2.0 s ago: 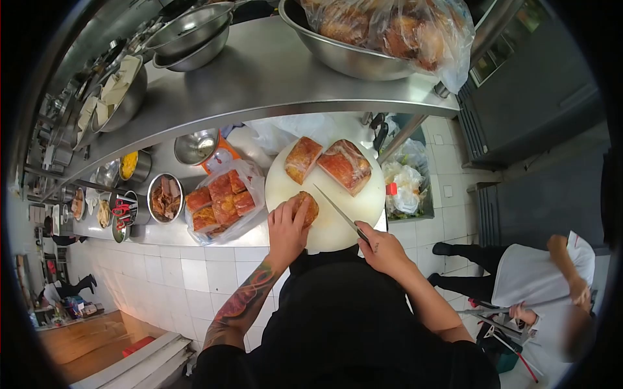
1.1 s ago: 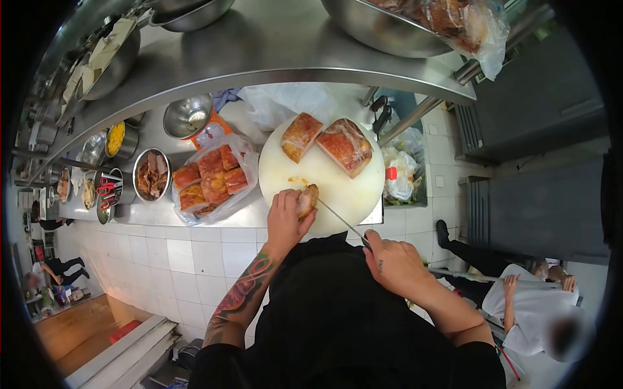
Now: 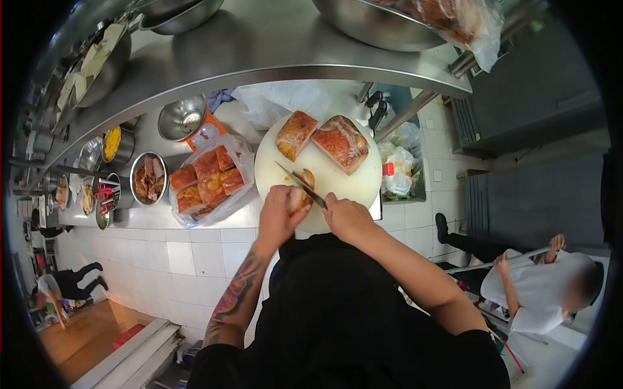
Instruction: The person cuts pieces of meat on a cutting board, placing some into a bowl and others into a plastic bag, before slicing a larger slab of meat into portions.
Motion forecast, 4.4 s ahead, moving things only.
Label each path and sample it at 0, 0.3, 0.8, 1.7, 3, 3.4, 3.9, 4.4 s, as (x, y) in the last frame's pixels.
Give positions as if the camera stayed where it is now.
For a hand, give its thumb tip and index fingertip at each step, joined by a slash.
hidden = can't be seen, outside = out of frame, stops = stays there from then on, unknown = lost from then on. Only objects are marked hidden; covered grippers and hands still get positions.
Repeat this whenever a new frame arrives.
kitchen knife: (303, 186) (330, 193) (332, 191) (335, 189) (333, 198) (333, 212) (313, 189) (334, 187)
small cured pork chunk: (298, 199) (290, 179) (180, 122) (191, 123) (298, 200) (291, 198) (290, 199) (296, 200)
left hand: (305, 204)/(290, 185) (297, 194)/(281, 163) (194, 103)/(189, 96) (199, 117)/(191, 103) (304, 221)/(289, 194) (300, 196)/(280, 184) stops
right hand: (326, 209)/(334, 206) (352, 216)/(360, 212) (352, 218)/(359, 212) (353, 221)/(359, 210) (355, 223)/(357, 212) (357, 238)/(361, 226) (337, 216)/(339, 210) (356, 216)/(360, 204)

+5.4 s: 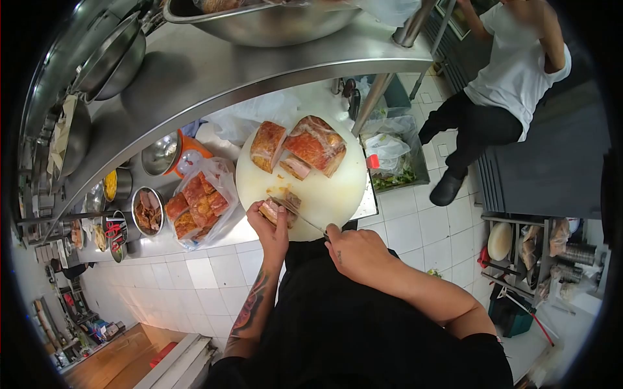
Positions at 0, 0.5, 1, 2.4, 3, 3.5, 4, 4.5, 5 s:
kitchen knife: (301, 218) (285, 206) (298, 199) (303, 203) (301, 201) (302, 204) (303, 203) (335, 206) (345, 216)
small cured pork chunk: (276, 210) (275, 209) (284, 220) (169, 152) (152, 198) (200, 185) (207, 174) stops
fatty pork slice: (295, 166) (295, 166) (295, 166) (295, 166) (295, 166) (295, 166) (295, 166) (295, 166) (288, 183)
left hand: (278, 206)/(262, 199) (278, 206)/(263, 199) (292, 221)/(271, 206) (176, 145)/(167, 131) (156, 201)/(147, 186) (202, 195)/(199, 171) (208, 185)/(200, 158) (243, 193)/(236, 178) (306, 211)/(295, 176)
right hand: (329, 243)/(337, 235) (317, 230)/(318, 223) (321, 214)/(329, 209) (323, 223)/(333, 219) (323, 222)/(332, 214) (321, 224)/(330, 217) (323, 225)/(331, 217) (353, 229)/(357, 223) (366, 231)/(367, 237)

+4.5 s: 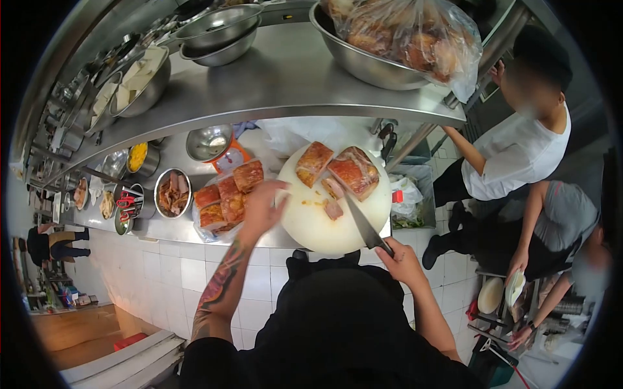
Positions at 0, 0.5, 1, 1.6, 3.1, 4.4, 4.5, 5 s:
kitchen knife: (365, 226) (369, 238) (347, 237) (212, 228) (382, 230) (358, 222) stops
rectangular cured pork chunk: (313, 163) (313, 163) (313, 163) (313, 163) (315, 158) (310, 193) stops
fatty pork slice: (333, 188) (324, 200) (331, 211) (183, 204) hidden hidden hidden hidden
thin pork trimming: (333, 209) (338, 216) (337, 215) (182, 208) hidden hidden hidden hidden
left hand: (287, 198)/(285, 182) (337, 227)/(333, 194) (347, 216)/(337, 203) (186, 196)/(181, 195) (325, 166)/(317, 141) (314, 184)/(322, 171) (315, 182)/(321, 171) (304, 188)/(303, 186)
right hand: (378, 247)/(380, 243) (386, 253)/(384, 259) (350, 245)/(349, 250) (221, 234)/(233, 237) (400, 250)/(399, 239) (372, 246)/(373, 232) stops

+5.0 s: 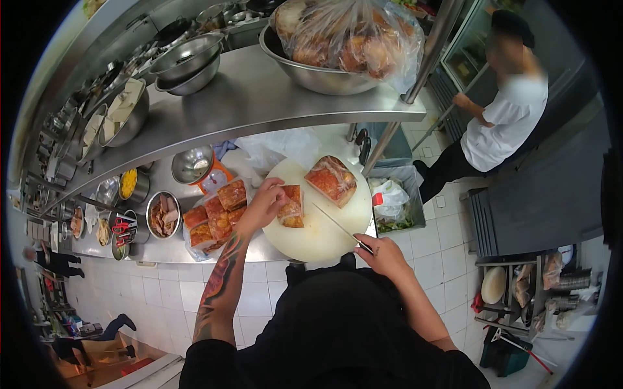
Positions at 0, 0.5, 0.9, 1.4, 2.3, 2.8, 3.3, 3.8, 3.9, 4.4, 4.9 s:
kitchen knife: (341, 227) (337, 226) (343, 226) (343, 226) (342, 218) (340, 215) (341, 218) (339, 214) (340, 214) (340, 222) (344, 226)
left hand: (283, 201)/(282, 199) (262, 223)/(255, 212) (280, 219)/(273, 213) (267, 197)/(268, 197) (271, 220)/(270, 212) (243, 205)/(246, 185) (235, 204)/(228, 173) (225, 201)/(210, 169) (212, 198)/(193, 176) (301, 208)/(288, 181) (279, 208)/(273, 181)

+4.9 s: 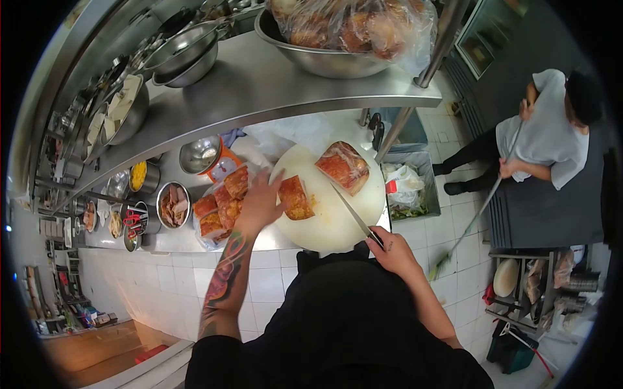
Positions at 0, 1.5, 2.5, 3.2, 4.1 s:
kitchen knife: (355, 215) (355, 214) (352, 216) (310, 201) (333, 211)
rectangular cured pork chunk: (295, 197) (205, 153) (311, 211) (306, 212) (228, 172)
left hand: (288, 197)/(281, 169) (208, 157)/(199, 140) (313, 223)/(301, 194) (313, 214)/(299, 204) (240, 178)/(224, 157)
right hand: (368, 239)/(370, 228) (366, 237)/(367, 225) (370, 239)/(371, 221) (334, 217)/(338, 211) (349, 235)/(359, 229)

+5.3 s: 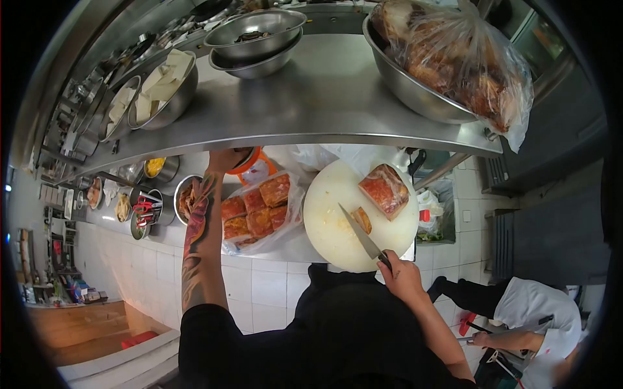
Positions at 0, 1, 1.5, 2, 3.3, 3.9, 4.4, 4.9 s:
kitchen knife: (363, 236) (365, 246) (357, 237) (338, 221) (362, 230) stops
rectangular cured pork chunk: (239, 154) (330, 228) (329, 227) (328, 227) (235, 155) (230, 154) (268, 218) (283, 216)
left hand: (250, 146)/(242, 133) (333, 223)/(319, 215) (331, 223)/(319, 216) (333, 224)/(319, 216) (248, 146)/(239, 135) (239, 150)/(229, 138) (273, 227)/(264, 213) (289, 228)/(280, 206)
right hand: (380, 261)/(386, 253) (382, 270)/(386, 260) (377, 266)/(379, 261) (358, 247)/(361, 244) (376, 254)/(386, 251) stops

